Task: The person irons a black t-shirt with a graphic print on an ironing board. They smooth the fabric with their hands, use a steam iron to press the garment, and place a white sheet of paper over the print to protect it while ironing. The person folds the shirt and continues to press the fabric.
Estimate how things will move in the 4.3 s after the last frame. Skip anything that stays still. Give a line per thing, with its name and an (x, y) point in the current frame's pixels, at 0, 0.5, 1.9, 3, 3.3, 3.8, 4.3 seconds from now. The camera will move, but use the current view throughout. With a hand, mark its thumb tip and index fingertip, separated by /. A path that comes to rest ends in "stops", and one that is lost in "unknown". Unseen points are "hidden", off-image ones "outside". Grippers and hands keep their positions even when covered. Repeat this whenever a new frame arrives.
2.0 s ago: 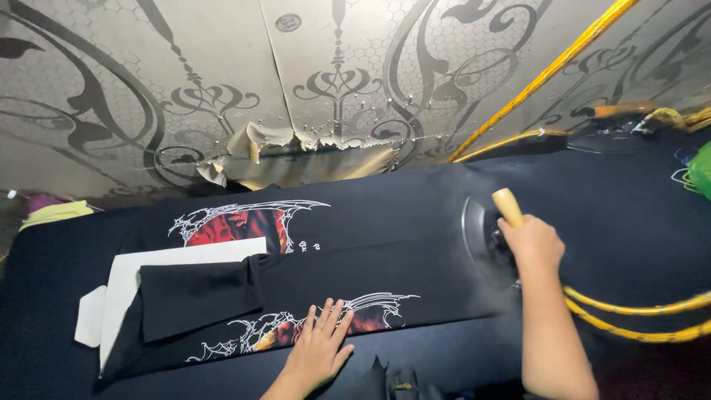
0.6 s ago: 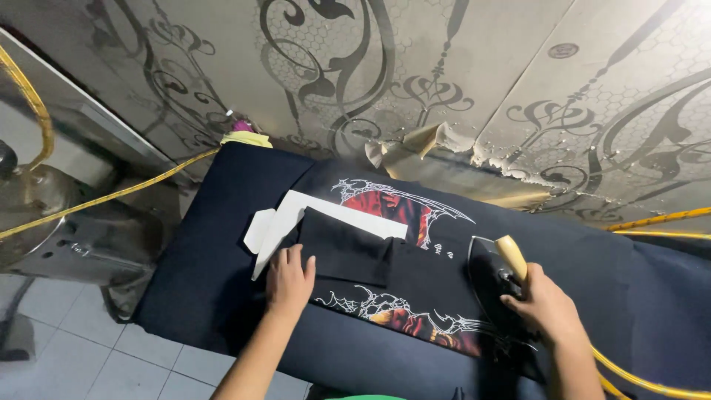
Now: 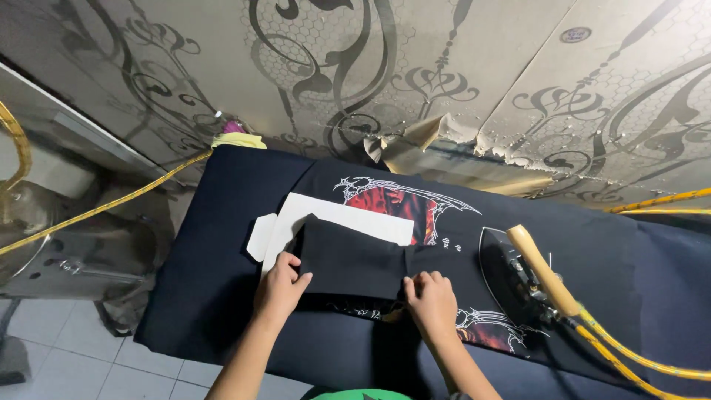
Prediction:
steam iron with wooden handle: (524, 280) (524, 280) (472, 295) outside (703, 326) stops
black t-shirt with graphic print: (433, 272) (436, 269) (432, 269) (432, 263) (444, 267) (444, 265) (451, 268)
left hand: (307, 275)/(296, 265) (313, 214)/(306, 219) (315, 220)/(308, 218) (364, 160)/(342, 163) (332, 158)/(311, 154) (335, 130)/(331, 129) (319, 149)/(307, 119)
right hand: (404, 281)/(415, 288) (414, 247)/(416, 259) (481, 290)/(492, 286) outside (633, 238)/(631, 221) (608, 220)/(623, 223) (659, 230)/(688, 223)

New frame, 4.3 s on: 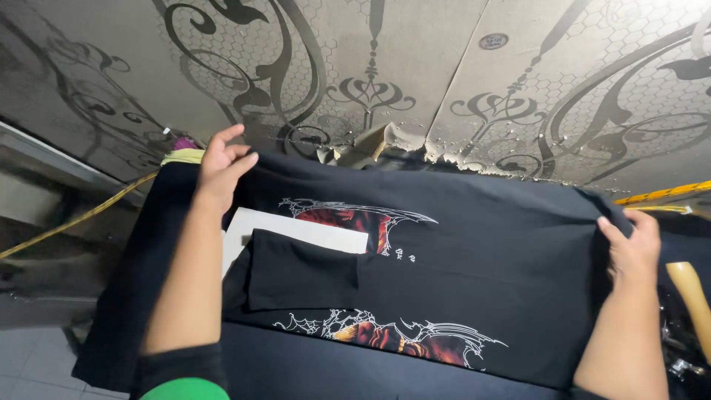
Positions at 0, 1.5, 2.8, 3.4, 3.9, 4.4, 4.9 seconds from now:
black t-shirt with graphic print: (405, 272) (386, 288) (393, 288) (384, 295) (394, 291) stops
left hand: (254, 161)/(240, 132) (256, 295)/(253, 283) (268, 236)/(256, 248) (372, 316)/(376, 321) (400, 319)/(393, 310) (444, 307)/(440, 261) (442, 312)/(440, 270)
right hand: (599, 222)/(624, 214) (357, 298)/(370, 301) (364, 323)/(374, 314) (498, 354)/(501, 332) (573, 347)/(567, 333) (546, 289)/(566, 277) (557, 305)/(599, 284)

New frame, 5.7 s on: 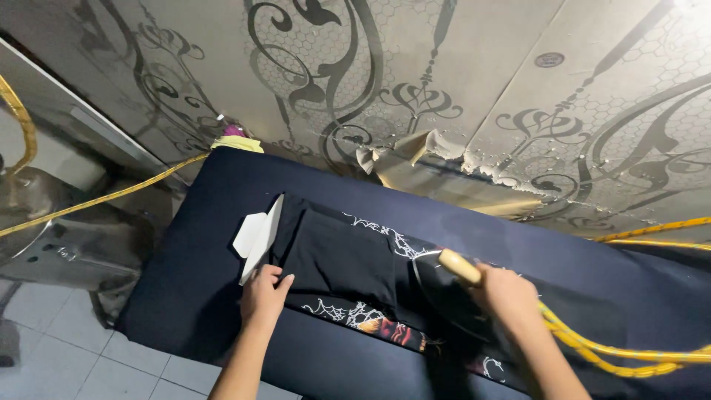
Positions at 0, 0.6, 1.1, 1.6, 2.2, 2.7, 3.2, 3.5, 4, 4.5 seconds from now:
steam iron with wooden handle: (461, 293) (495, 296) (499, 303) (499, 303) (488, 296) (416, 256) (302, 208) (306, 281) (371, 278) (403, 272)
left hand: (290, 276)/(280, 272) (286, 285)/(281, 279) (299, 246)/(293, 248) (308, 235)/(296, 243) (287, 199)/(278, 202) (290, 186)/(286, 194) (223, 199)/(225, 200) (238, 194)/(238, 193) (295, 193)/(292, 192) (296, 193)/(295, 178)
right hand: (474, 287)/(482, 282) (494, 286)/(520, 290) (404, 238)/(409, 245) (392, 272)/(406, 266) (483, 279)/(517, 276) (420, 256)/(433, 254) (301, 206)/(316, 199) (306, 282)/(317, 273) (374, 281)/(388, 280) (411, 278)/(420, 274)

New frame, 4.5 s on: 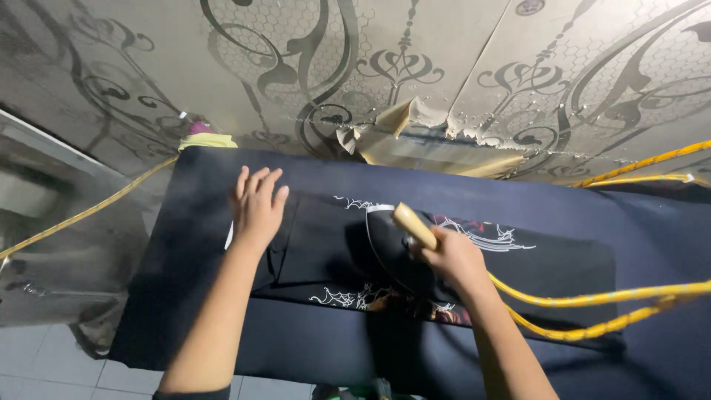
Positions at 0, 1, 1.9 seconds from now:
steam iron with wooden handle: (408, 248) (482, 294) (641, 291)
left hand: (283, 187)/(279, 172) (380, 244)/(368, 215) (441, 267)/(433, 235)
right hand: (417, 252)/(424, 246) (500, 300)/(502, 288) (650, 278)/(659, 295)

